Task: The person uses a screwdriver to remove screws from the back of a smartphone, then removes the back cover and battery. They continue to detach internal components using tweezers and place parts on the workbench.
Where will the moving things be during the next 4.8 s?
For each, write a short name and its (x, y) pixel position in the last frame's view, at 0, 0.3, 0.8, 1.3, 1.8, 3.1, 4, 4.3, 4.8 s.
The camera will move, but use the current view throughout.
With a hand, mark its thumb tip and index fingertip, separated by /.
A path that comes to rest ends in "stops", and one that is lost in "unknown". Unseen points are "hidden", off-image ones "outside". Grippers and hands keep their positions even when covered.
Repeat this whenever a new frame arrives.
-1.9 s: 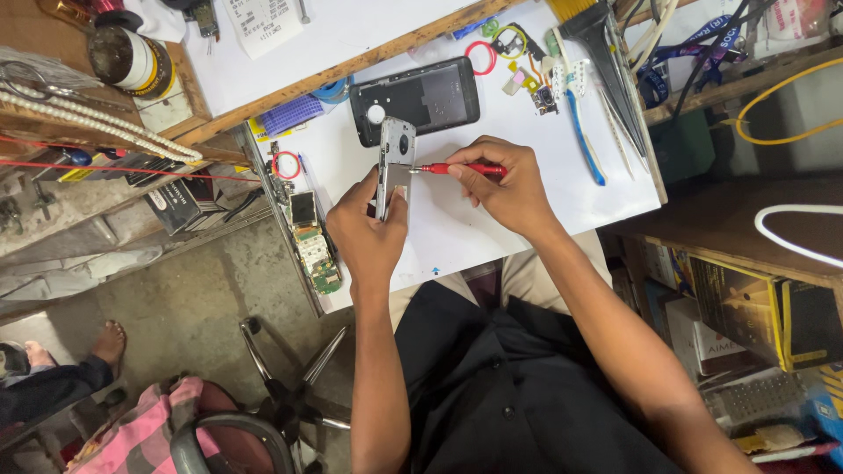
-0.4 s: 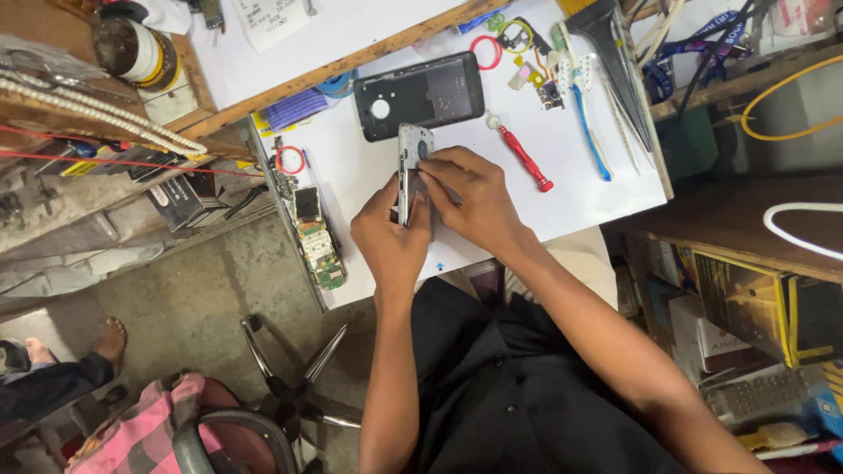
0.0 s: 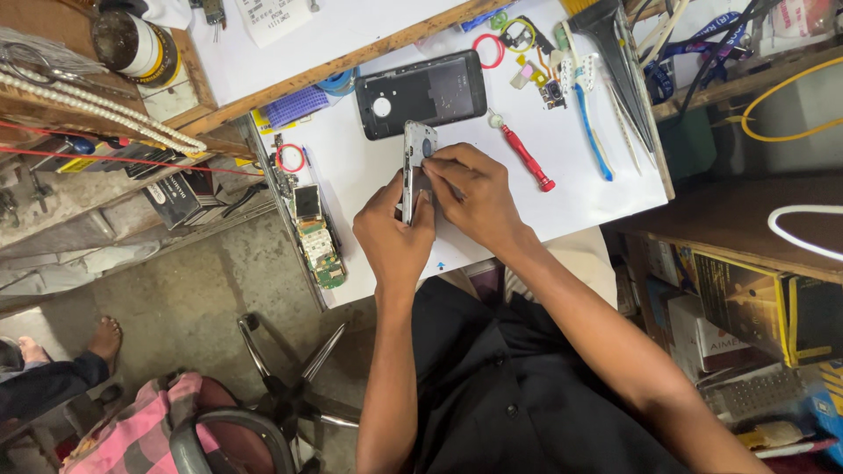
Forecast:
silver smartphone body: (415, 178) (417, 176) (418, 176) (414, 176) (418, 179) (420, 179) (424, 182) (427, 188) (443, 190)
grey motherboard cover with camera lens: (420, 141) (422, 140) (422, 139) (421, 141) (425, 142) (426, 142) (430, 143) (432, 151) (450, 141)
left hand: (421, 195)/(411, 166) (424, 194)/(415, 164) (425, 194)/(417, 168) (422, 193)/(412, 162) (426, 195)/(419, 169) (427, 196)/(421, 168) (431, 197)/(422, 167) (426, 199)/(427, 178) (461, 210)/(441, 158)
right hand: (433, 174)/(428, 161) (432, 174)/(428, 163) (431, 169)/(431, 156) (432, 167)/(428, 157) (433, 168)/(429, 159) (434, 169)/(431, 162) (440, 170)/(438, 160) (429, 187)/(448, 142) (435, 175)/(444, 114)

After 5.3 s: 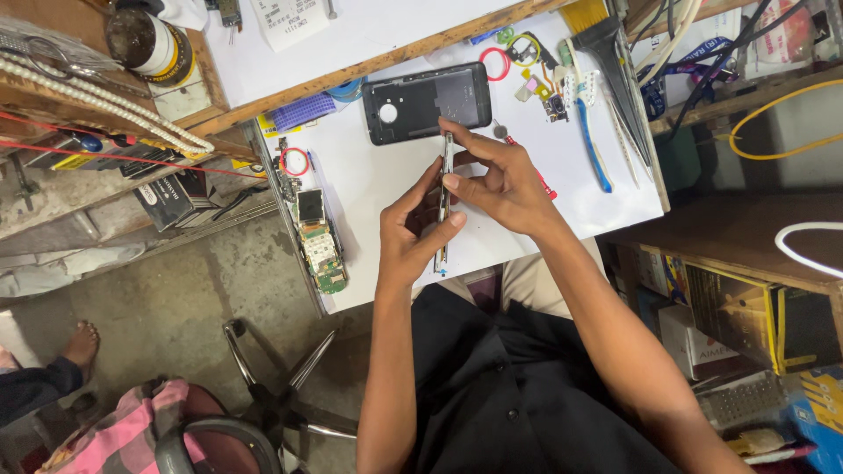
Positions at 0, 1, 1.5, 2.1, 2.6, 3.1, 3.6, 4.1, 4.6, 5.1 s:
silver smartphone body: (445, 200) (442, 204) (447, 193) (449, 189) (436, 177) (381, 189) (374, 194) (374, 195) (376, 196) (382, 196)
grey motherboard cover with camera lens: (449, 150) hidden hidden hidden hidden (369, 145) (364, 153) (364, 154) (366, 155) (374, 155)
left hand: (464, 218)/(440, 160) (461, 222)/(438, 170) (472, 218)/(446, 168) (475, 216)/(451, 167) (457, 207)/(436, 157) (349, 197)/(387, 156) (344, 209)/(381, 161) (343, 211)/(383, 161) (344, 213)/(388, 163) (356, 213)/(391, 162)
right hand: (447, 180)/(444, 126) (457, 177)/(444, 132) (475, 174)/(452, 133) (486, 174)/(461, 136) (469, 165)/(455, 125) (476, 197)/(465, 186) (474, 194)/(464, 188) (478, 160)/(466, 152) (451, 104)/(450, 84) (459, 132)/(441, 121)

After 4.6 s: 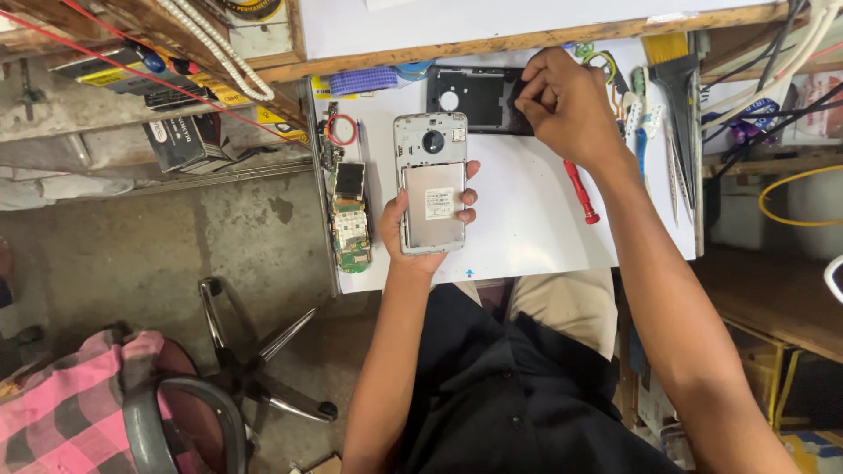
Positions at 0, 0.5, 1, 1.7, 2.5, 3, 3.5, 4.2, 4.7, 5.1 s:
silver smartphone body: (431, 183) (438, 184) (443, 183) (435, 178) (434, 178) (436, 179) (410, 194) (405, 211) (411, 207) (453, 197)
thin metal battery shield plate: (433, 205) (441, 205) (448, 198) (443, 189) (448, 195) (539, 159) (522, 143) (469, 104) stops
grey motherboard cover with camera lens: (431, 138) (440, 140) (440, 134) (430, 129) (423, 131) (423, 132) (395, 150) (394, 170) (401, 165) (448, 150)
white battery with yellow edges: hidden hidden hidden hidden hidden (448, 193) (421, 213) (416, 231) (420, 227) (460, 214)
left hand: (397, 194)/(447, 151) (411, 197)/(452, 151) (424, 181)/(453, 155) (412, 179)/(447, 147) (404, 181)/(441, 145) (424, 184)/(442, 146) (385, 215)/(424, 161) (384, 235)/(419, 175) (386, 227)/(430, 177) (426, 195)/(469, 169)
right hand: (527, 103)/(533, 83) (533, 134)/(518, 119) (466, 252)/(467, 200) (472, 240)/(463, 216) (483, 221)/(483, 219) (573, 174)/(578, 169) (548, 163)/(559, 158) (491, 122)/(518, 124) (484, 124)/(509, 139) (497, 213)/(504, 198)

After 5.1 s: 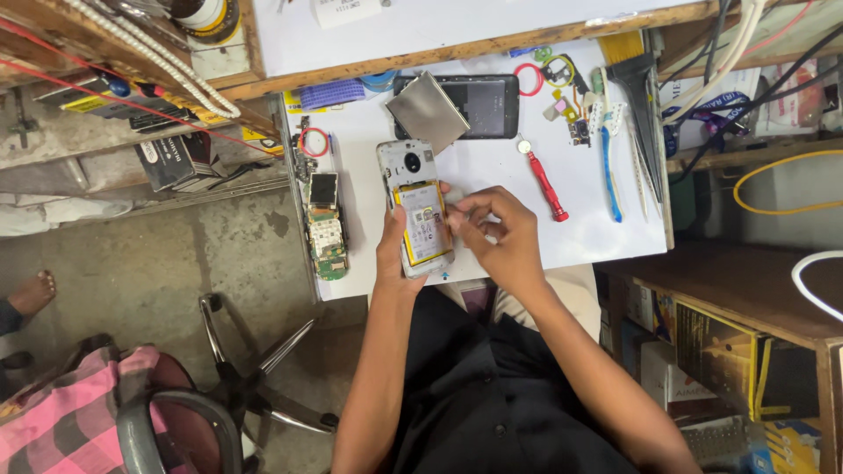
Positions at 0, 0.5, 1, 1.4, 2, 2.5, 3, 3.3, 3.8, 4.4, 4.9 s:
silver smartphone body: (415, 207) (435, 204) (456, 211) (464, 211) (468, 210) (471, 202) (469, 199) (466, 202) (465, 199) (460, 184) (415, 181)
grey motherboard cover with camera lens: (407, 162) (432, 159) (462, 164) (472, 164) (477, 163) hidden hidden hidden hidden hidden (421, 144)
white battery with yellow edges: (423, 222) (442, 219) hidden hidden hidden hidden hidden hidden hidden hidden (438, 220)
left hand: (386, 206)/(431, 179) (395, 202)/(445, 176) (471, 240)/(452, 161) (478, 239)/(463, 160) (482, 240)/(466, 161) (481, 242)/(476, 168) (481, 241)/(472, 177) (481, 244)/(478, 185) (473, 244)/(483, 189) (462, 223)/(474, 161) (431, 209)/(428, 149)
right hand: (457, 220)/(463, 205) (440, 262)/(450, 217) (480, 204)/(484, 170) (480, 185)/(480, 145) (485, 182)/(484, 146) (494, 200)/(496, 159) (498, 210)/(493, 171) (501, 222)/(496, 173) (505, 220)/(525, 178) (499, 198)/(507, 149) (474, 167)/(477, 129)

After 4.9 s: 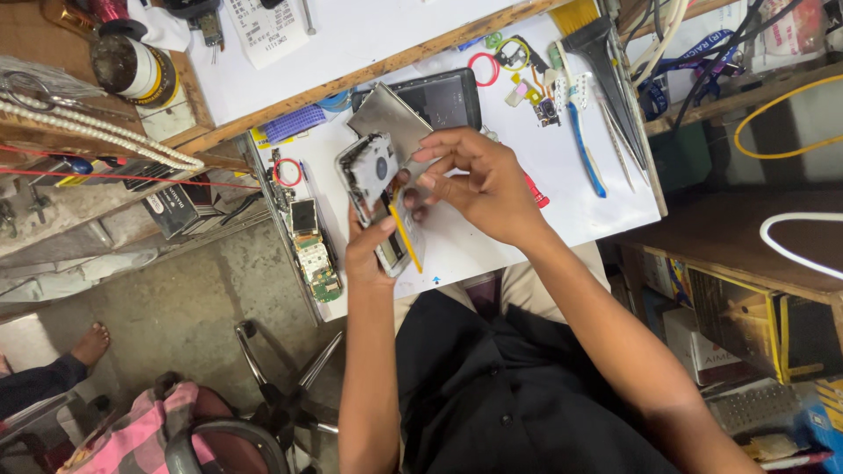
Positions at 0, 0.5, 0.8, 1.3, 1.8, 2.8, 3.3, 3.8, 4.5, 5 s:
silver smartphone body: (375, 201) (398, 214) (391, 215) (389, 212) (388, 211) (384, 207) (375, 205) (379, 204) stops
grey motherboard cover with camera lens: (374, 166) (389, 178) (387, 176) (387, 178) (389, 167) (454, 86) (407, 100) (397, 103) (399, 104) (403, 104)
left hand: (393, 227)/(384, 168) (380, 228)/(422, 191) (372, 221)/(414, 191) (368, 215)/(417, 188) (375, 222)/(409, 181) (368, 223)/(404, 175) (363, 219)/(395, 173) (365, 219)/(398, 171) stops
right hand: (425, 180)/(420, 144) (418, 175)/(398, 142) (411, 188)/(386, 146) (407, 174)/(402, 155) (412, 159)/(410, 148) (468, 102)/(468, 99) (443, 113)/(430, 107) (429, 123)/(414, 114) (432, 104)/(426, 79) (437, 130)/(433, 116)

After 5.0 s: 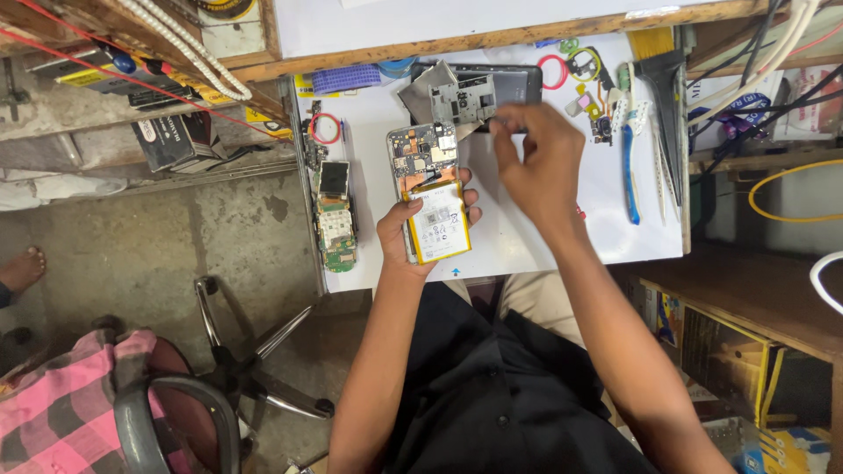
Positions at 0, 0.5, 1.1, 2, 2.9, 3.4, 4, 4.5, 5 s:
silver smartphone body: (428, 192) (430, 188) (432, 190) (424, 192) (421, 193) (374, 256) (365, 263) (415, 255) (478, 209)
red screwdriver: (581, 213) (581, 213) (581, 213) (581, 213) (581, 213) (581, 213) (581, 213) (581, 213) (581, 177)
white battery with yellow edges: (439, 221) (450, 214) (455, 220) (497, 193) (506, 168) (425, 195) (394, 169) (390, 154) (390, 154)
left hand: (414, 205)/(451, 163) (430, 199)/(453, 161) (438, 207)/(450, 162) (394, 189)/(446, 170) (392, 190)/(438, 161) (333, 282)/(396, 229) (328, 288)/(388, 220) (377, 251)/(447, 219) (458, 186)/(500, 172)
right hand: (500, 133)/(502, 118) (430, 253)/(474, 195) (435, 256)/(471, 208) (542, 189)/(487, 176) (493, 198)/(542, 158) (420, 224)/(450, 186) (398, 218)/(407, 171) (447, 205)/(435, 173) (570, 182)/(579, 164)

